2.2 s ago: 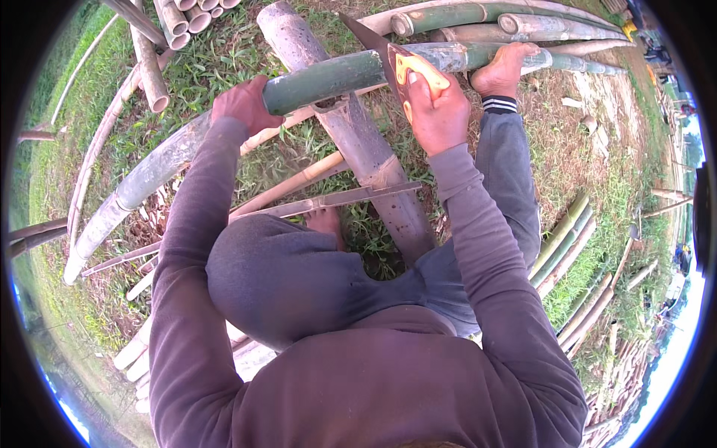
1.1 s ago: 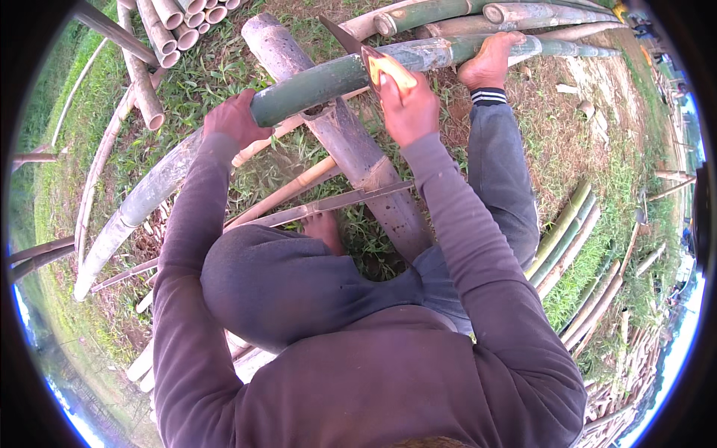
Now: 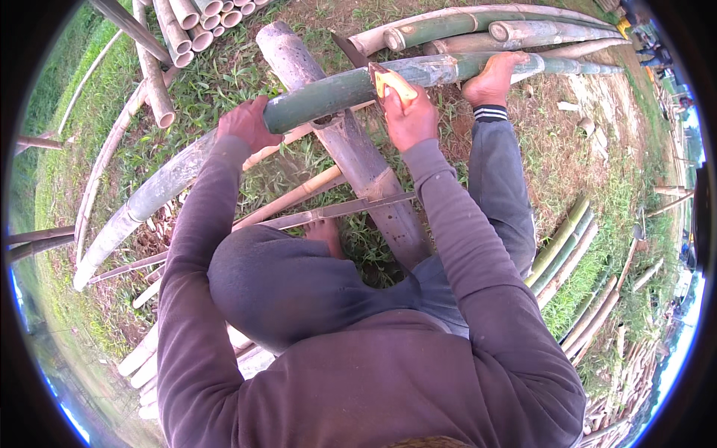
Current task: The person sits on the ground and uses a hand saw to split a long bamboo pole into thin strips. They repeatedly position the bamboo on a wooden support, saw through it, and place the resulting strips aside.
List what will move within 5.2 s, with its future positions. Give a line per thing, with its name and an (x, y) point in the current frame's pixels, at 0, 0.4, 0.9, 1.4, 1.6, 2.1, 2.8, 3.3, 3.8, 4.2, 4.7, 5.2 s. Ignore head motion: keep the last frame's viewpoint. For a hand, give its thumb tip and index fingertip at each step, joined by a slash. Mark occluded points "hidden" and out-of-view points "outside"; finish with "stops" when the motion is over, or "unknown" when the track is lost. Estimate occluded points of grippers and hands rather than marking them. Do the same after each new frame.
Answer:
hand saw with orange handle: (374, 72) (406, 141) (384, 98) (435, 211) (399, 135) (402, 136) (392, 124) (416, 187) (434, 202) stops
long green bamboo pole: (334, 93) (346, 89) (438, 68) (439, 68) (432, 71) (427, 73) (427, 71) (498, 91) (465, 100) (424, 110) stops
cut green bamboo section: hidden hidden hidden hidden hidden hidden hidden (306, 105) (212, 155) (199, 164) (225, 149) (225, 149)
long thin bamboo strip: (280, 223) (280, 223) (280, 223) (280, 223) (280, 223) (280, 223) (280, 223) (280, 223) (280, 223) (280, 223) (217, 237) (215, 218)
left hand: (277, 139)/(265, 102) (275, 140)/(264, 103) (400, 83)/(394, 45) (401, 98)/(400, 60) (404, 98)/(403, 63) (407, 97)/(407, 63) (399, 98)/(400, 62) (370, 66)/(371, 57) (216, 183)/(210, 191) (179, 163)/(197, 156) (193, 229)/(193, 263) (192, 209)/(196, 231)
right hand: (391, 102)/(402, 101) (420, 183)/(434, 173) (375, 121)/(389, 117) (430, 244)/(444, 229) (398, 165)/(411, 158) (400, 168)/(413, 165) (387, 149)/(400, 148) (425, 200)/(427, 198) (397, 125)/(400, 91) (374, 100)/(347, 62) (336, 220)/(307, 202) (327, 189)/(308, 168)

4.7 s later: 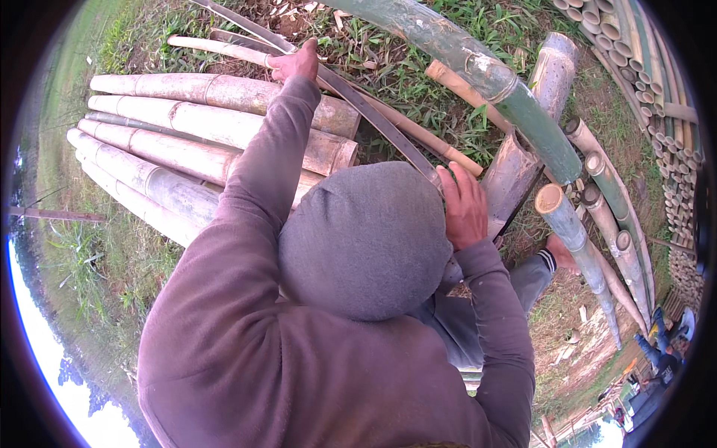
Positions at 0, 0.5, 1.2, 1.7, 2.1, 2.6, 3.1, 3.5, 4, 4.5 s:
cut green bamboo section: (448, 47) (448, 47) (396, 15) (383, 10) (345, 17) (252, 48) (239, 52) (243, 56) (245, 54) (231, 51)
long thin bamboo strip: (330, 78) (345, 60) (339, 42) (363, 44) stops
left hand: (313, 44)/(270, 65) (331, 30)/(305, 46) (322, 26)/(317, 39) outside/(327, 4) outside (298, 50)/(279, 24) (298, 78)/(310, 34) (320, 95)/(323, 50) (379, 91)/(371, 65) (358, 83)/(346, 56)
right hand: (439, 200)/(445, 165) (455, 171)/(468, 143) (562, 154)/(580, 153) (580, 158)/(577, 160) (574, 172)/(575, 170) (386, 82)/(400, 64) (425, 132)/(435, 106) (438, 163)/(455, 141) (425, 250)/(438, 236) (426, 243)/(438, 231)

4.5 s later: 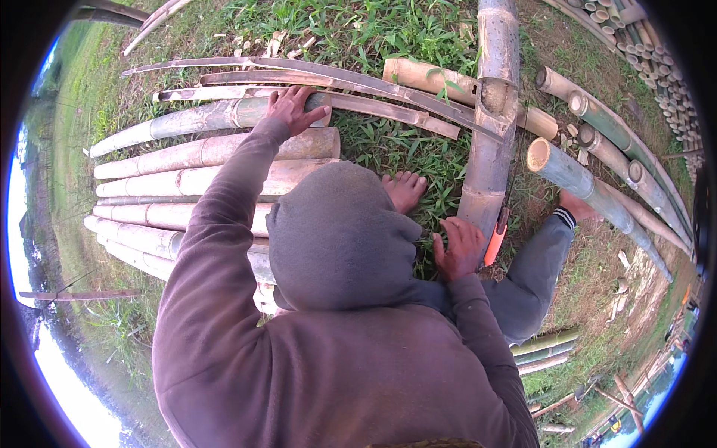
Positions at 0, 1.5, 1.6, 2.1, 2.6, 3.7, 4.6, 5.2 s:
long green bamboo pole: (592, 190) (621, 182) (615, 161) (530, 84) (454, 86) (469, 85) stops
long thin bamboo strip: (330, 72) (330, 72) (330, 72) (330, 72) (330, 72) (305, 68) (321, 36) (343, 48)
left hand: (328, 111)/(312, 90) (551, 138)/(580, 107) (527, 106)/(563, 68) (104, 56)/(94, 20) (179, 31)/(207, 14) (334, 84)/(331, 69) (418, 71)/(414, 66) (429, 78)/(425, 67)
right hand: (436, 237)/(443, 222) (493, 221)/(500, 212) (515, 217)/(515, 212) (639, 178)/(626, 155) (615, 189)/(586, 174) (476, 137)/(491, 115) (525, 133)/(533, 122) (528, 135)/(535, 123)

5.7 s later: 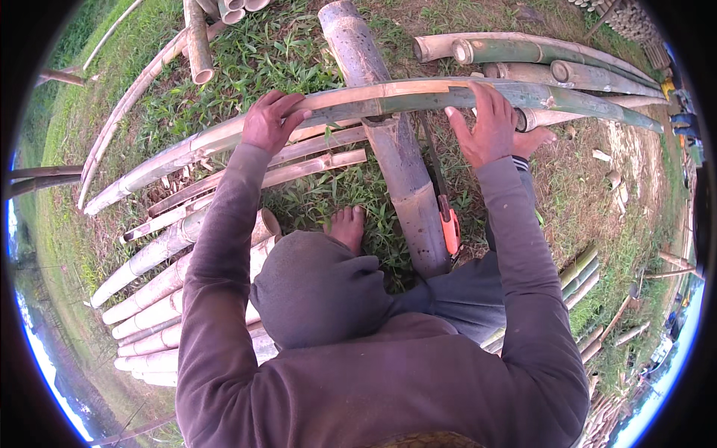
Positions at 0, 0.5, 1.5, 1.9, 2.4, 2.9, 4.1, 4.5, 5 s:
hand saw with orange handle: (443, 199) (453, 197) (477, 242) (470, 240) (468, 241) (486, 253) (476, 191) (473, 149) (474, 157)
long green bamboo pole: (381, 103) (381, 103) (388, 80) (383, 79) (381, 77) (383, 81) (413, 86) stops
long thin bamboo strip: (303, 104) (306, 104) (311, 108) (311, 106) (311, 106) (310, 111) (354, 192) stops
left hand: (308, 114)/(299, 97) (308, 110)/(300, 95) (304, 106)/(301, 93) (301, 106)/(299, 94) (301, 106)/(298, 91) (301, 113)/(295, 99) (435, 87)/(405, 79) stops
right hand: (449, 110)/(468, 85) (449, 216)/(461, 199) (476, 280)/(492, 255) (468, 275)/(483, 249) (465, 275)/(483, 251) (484, 288)/(504, 267) (469, 243)/(492, 223) (471, 197)/(491, 176) (476, 203)/(493, 183)

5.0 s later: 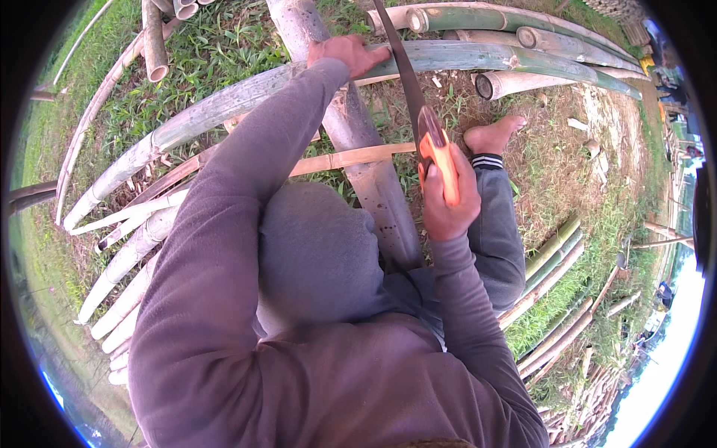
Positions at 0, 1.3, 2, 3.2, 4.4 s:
hand saw with orange handle: (426, 118) (411, 65) (412, 69) (442, 162) (430, 115)
long green bamboo pole: (375, 63) (351, 65) stops
left hand: (388, 59)/(359, 48) (265, 105)/(260, 75) (267, 106)/(259, 79) (267, 105)/(259, 78) (266, 105)/(261, 73)
right hand: (435, 169)/(453, 147) (419, 116)/(426, 116) (421, 121)/(432, 108) (450, 215)/(455, 209) (441, 160)/(448, 156)

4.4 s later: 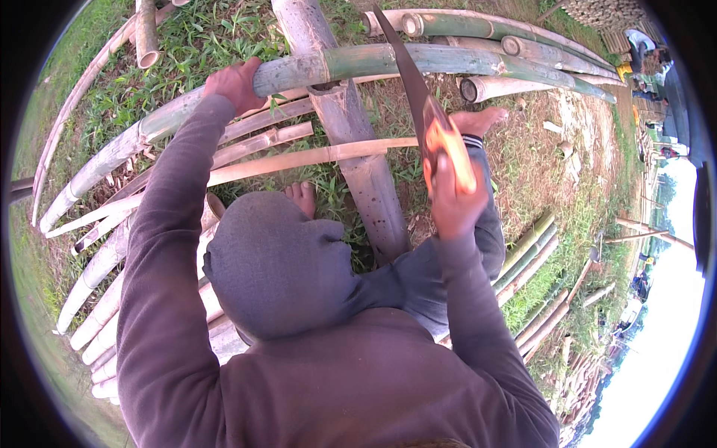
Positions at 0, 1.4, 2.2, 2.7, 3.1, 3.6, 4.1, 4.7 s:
hand saw with orange handle: (430, 114) (404, 64) (416, 78) (435, 131) (439, 141) (424, 105) (406, 67) (428, 119)
right hand: (439, 155)/(445, 152) (408, 99)/(414, 99) (427, 102)/(434, 106) (450, 170)/(452, 170) (451, 196)/(455, 190) (437, 150)/(441, 148) (417, 93)/(424, 92) (437, 154)/(440, 151)

